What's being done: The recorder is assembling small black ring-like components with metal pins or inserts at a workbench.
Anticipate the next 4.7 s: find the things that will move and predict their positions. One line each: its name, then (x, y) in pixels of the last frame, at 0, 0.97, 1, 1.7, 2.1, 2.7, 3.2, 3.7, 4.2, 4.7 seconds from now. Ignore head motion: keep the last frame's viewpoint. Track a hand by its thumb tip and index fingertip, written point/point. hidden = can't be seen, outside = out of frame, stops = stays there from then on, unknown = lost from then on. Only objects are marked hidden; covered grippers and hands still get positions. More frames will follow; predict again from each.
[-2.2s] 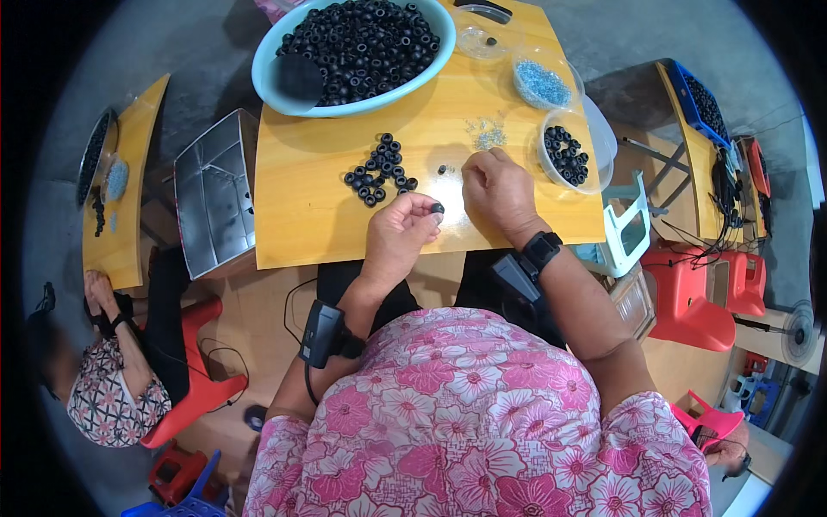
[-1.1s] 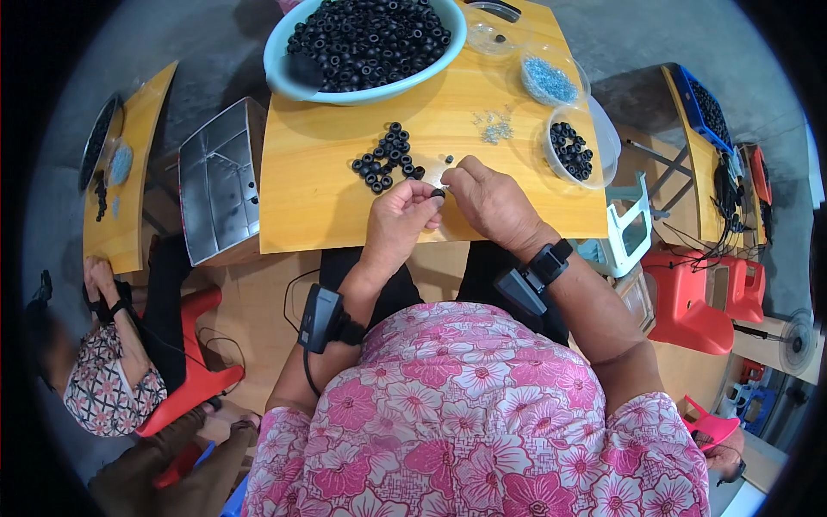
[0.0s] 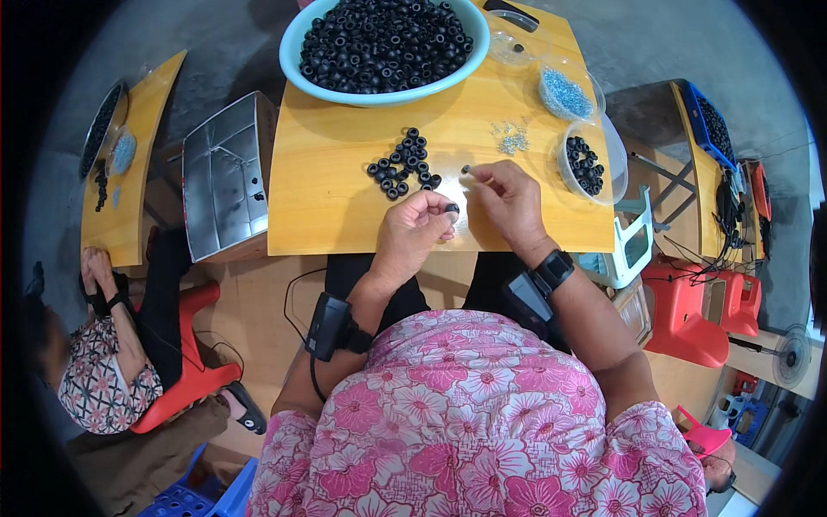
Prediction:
small black insert: (467, 169) (463, 205) stops
right hand: (477, 186)/(474, 173) (468, 209)/(465, 200) (467, 210)/(464, 201) (463, 207)/(451, 196) (469, 202)/(459, 194) (471, 205)/(465, 189) (470, 206)/(465, 194) stops

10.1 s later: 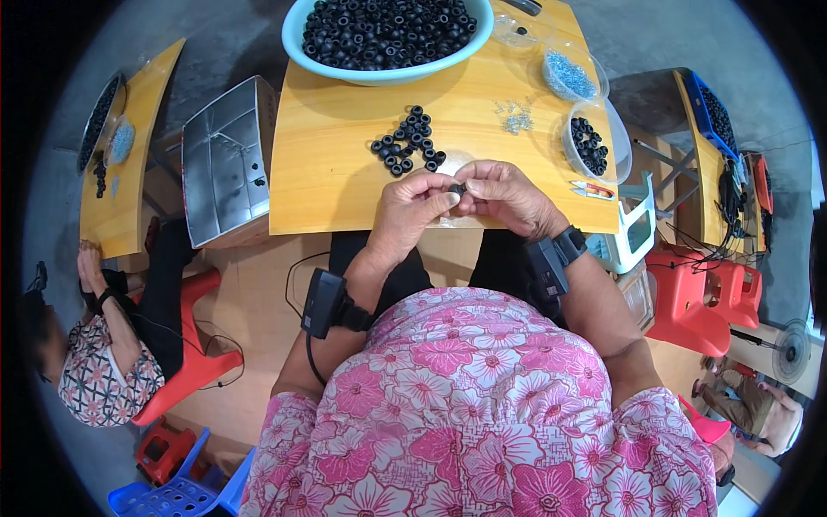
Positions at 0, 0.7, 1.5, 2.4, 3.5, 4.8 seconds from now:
black plastic ring: (456, 190) (461, 198) (455, 191) (454, 196) (519, 156) (453, 171)
left hand: (454, 197)/(458, 186) (460, 205)/(462, 197) (468, 209)/(471, 175) (467, 205)/(471, 180) (451, 191)/(455, 164) (440, 198)/(441, 188)
right hand: (472, 179)/(455, 181) (472, 194)/(459, 206) (460, 200)/(453, 191) (458, 203)/(454, 195) (530, 159)/(519, 157) (454, 181)/(458, 170)

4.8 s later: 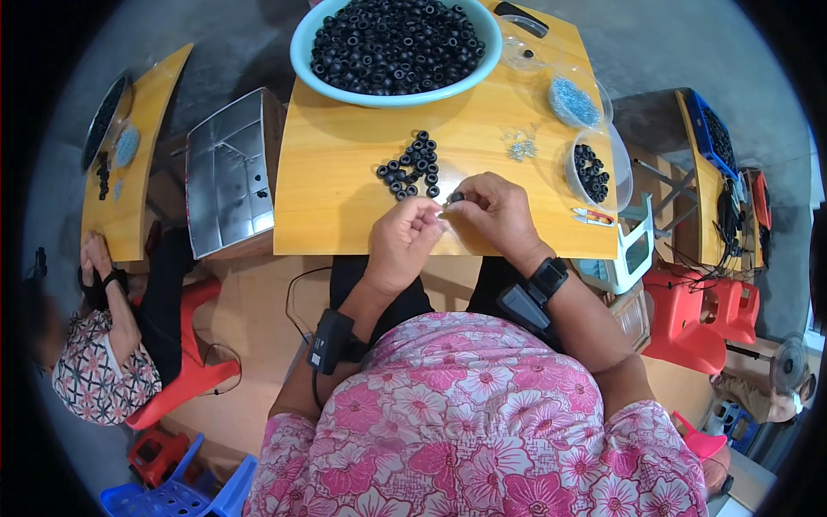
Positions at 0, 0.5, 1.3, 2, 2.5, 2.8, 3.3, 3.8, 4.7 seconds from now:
black plastic ring: (456, 198) (463, 222) (449, 210) (453, 214) (455, 210) (453, 206) (449, 200) (443, 195) (451, 209)
tiny metal pin: hidden hidden hidden hidden hidden (468, 198) (459, 196) (450, 193) (458, 206)
left hand: (443, 225)/(444, 215) (454, 227)/(462, 216) (447, 216)/(449, 208) (451, 220)/(453, 212) (458, 217)/(457, 210) (455, 213)/(453, 207) (450, 206)/(450, 203) (438, 200)/(446, 194) (449, 216)/(455, 209)
right hand: (457, 208)/(461, 196) (462, 230)/(473, 227) (518, 176)/(515, 170) (504, 178)/(504, 170) (488, 193)/(490, 186) (482, 201)/(484, 193) (471, 208)/(471, 198) (452, 207)/(456, 200) (451, 159)/(446, 152)

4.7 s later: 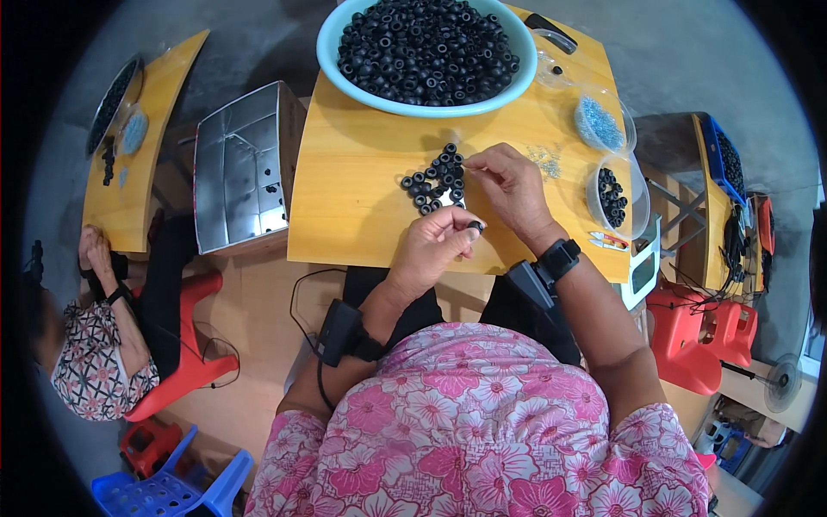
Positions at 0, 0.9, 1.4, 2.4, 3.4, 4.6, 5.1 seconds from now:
black plastic ring: (474, 226) (479, 232) (477, 231) (472, 249) (457, 244) (477, 225) (477, 225)
small black insert: hidden hidden hidden (444, 207) (448, 210) (491, 227) (488, 226)
left hand: (472, 233)/(478, 226) (478, 241)/(484, 232) (478, 240)/(481, 231) (470, 258)/(474, 249) (455, 253)/(460, 244) (472, 230)/(480, 224) (474, 232)/(480, 225)
right hand: (477, 175)/(473, 167) (466, 176)/(463, 163) (476, 180)/(477, 171) (497, 212)/(499, 208) (454, 212)/(449, 201) (500, 227)/(493, 217) (497, 227)/(490, 218)

